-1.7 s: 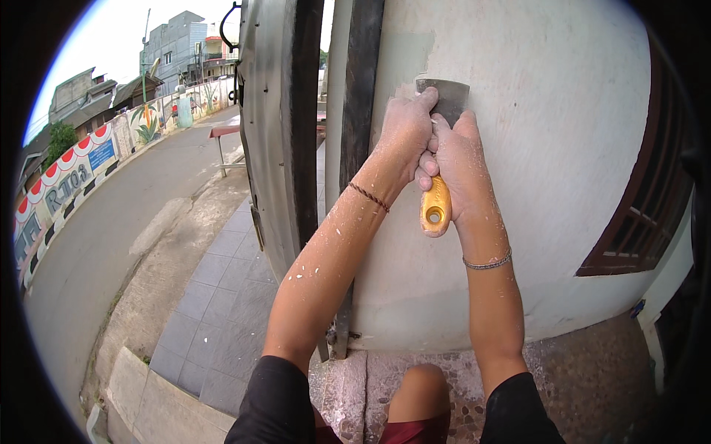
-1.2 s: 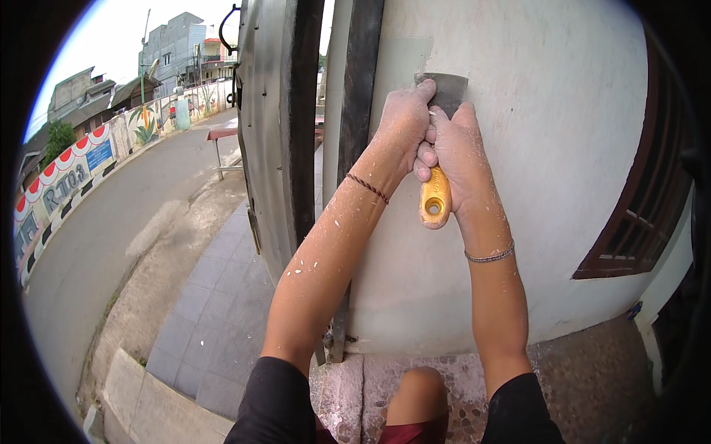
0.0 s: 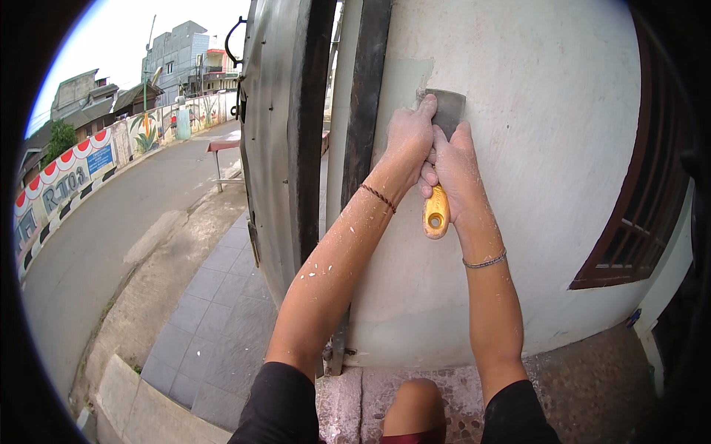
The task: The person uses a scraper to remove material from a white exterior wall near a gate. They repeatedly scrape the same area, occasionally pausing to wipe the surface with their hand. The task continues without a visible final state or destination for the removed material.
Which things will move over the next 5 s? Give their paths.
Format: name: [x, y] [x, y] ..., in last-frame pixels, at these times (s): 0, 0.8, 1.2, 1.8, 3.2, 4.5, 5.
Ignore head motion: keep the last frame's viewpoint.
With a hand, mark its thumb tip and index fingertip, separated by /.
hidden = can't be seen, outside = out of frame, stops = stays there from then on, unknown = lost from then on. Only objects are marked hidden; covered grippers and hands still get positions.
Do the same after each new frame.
metal scraper with yellow handle: [440, 162] [440, 146] [442, 159] [443, 141] [447, 136] [449, 132] [450, 121]
left hand: [428, 99]/[436, 127] [432, 87]/[441, 120] [433, 88]/[441, 119] [437, 81]/[441, 109] [435, 69]/[444, 100] [435, 61]/[446, 90] [427, 54]/[439, 80]
right hand: [431, 129]/[441, 138] [434, 116]/[441, 122] [437, 119]/[445, 125] [436, 111]/[446, 116] [438, 102]/[448, 108] [439, 96]/[447, 101] [436, 86]/[445, 90]

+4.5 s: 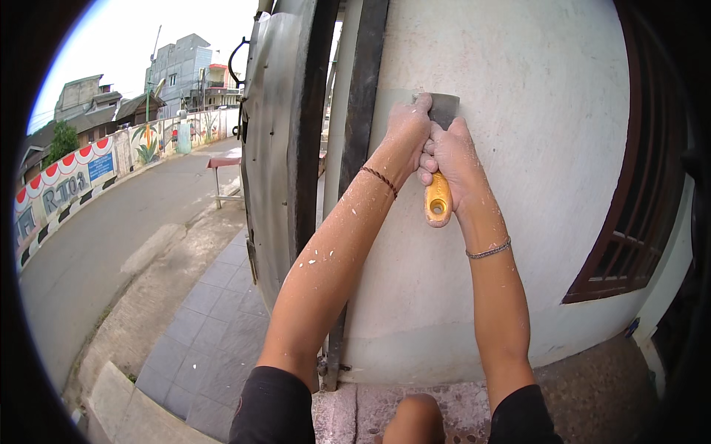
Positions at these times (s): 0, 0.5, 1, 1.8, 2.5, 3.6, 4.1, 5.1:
metal scraper with yellow handle: [438, 158] [439, 148] [469, 261] [479, 307] [464, 280] [433, 260] [422, 253] [392, 229]
left hand: [425, 89]/[436, 117] [418, 83]/[430, 108] [438, 148]/[430, 105] [392, 352]/[413, 339] [386, 365]/[403, 358] [424, 300]/[431, 289] [418, 281]/[418, 278] [381, 247]/[398, 274]
right hand: [428, 124]/[436, 129] [425, 115]/[433, 118] [455, 258]/[465, 257] [458, 279]/[461, 272] [456, 275]/[457, 280] [430, 248]/[440, 247] [408, 251]/[427, 213] [385, 195]/[394, 200]

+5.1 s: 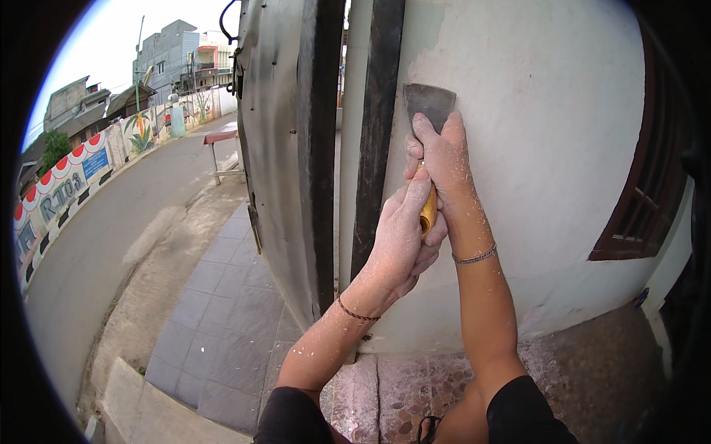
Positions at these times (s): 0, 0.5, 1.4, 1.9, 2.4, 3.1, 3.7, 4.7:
metal scraper with yellow handle: [428, 153] [429, 159] [425, 158] [419, 178] [418, 170] [417, 161] [424, 159] [463, 198]
left hand: [420, 171]/[442, 206] [423, 172]/[448, 204] [420, 168]/[441, 200] [410, 182]/[431, 217] [414, 184]/[428, 213] [409, 172]/[427, 200] [418, 174]/[434, 201] [433, 165]/[435, 180]
right hand: [415, 117]/[425, 124] [412, 117]/[423, 125] [409, 119]/[420, 123] [415, 122]/[425, 132] [412, 119]/[430, 126] [411, 109]/[427, 119] [416, 106]/[428, 116] [450, 140]/[452, 136]

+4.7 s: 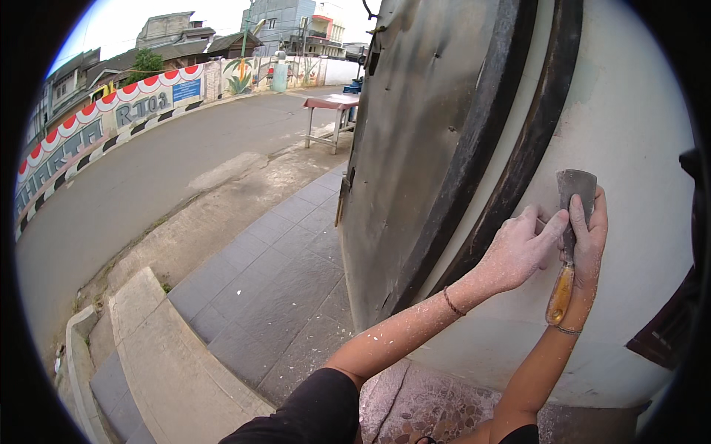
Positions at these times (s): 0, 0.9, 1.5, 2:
metal scraper with yellow handle: [569, 246] [547, 276] [558, 248] [583, 247]
left hand: [562, 209]/[552, 222] [555, 220]/[551, 215] [561, 155]/[560, 154] [591, 260]/[611, 237]
right hand: [576, 192]/[576, 188] [543, 255]/[546, 223] [568, 254]/[564, 231] [596, 247]/[598, 225]

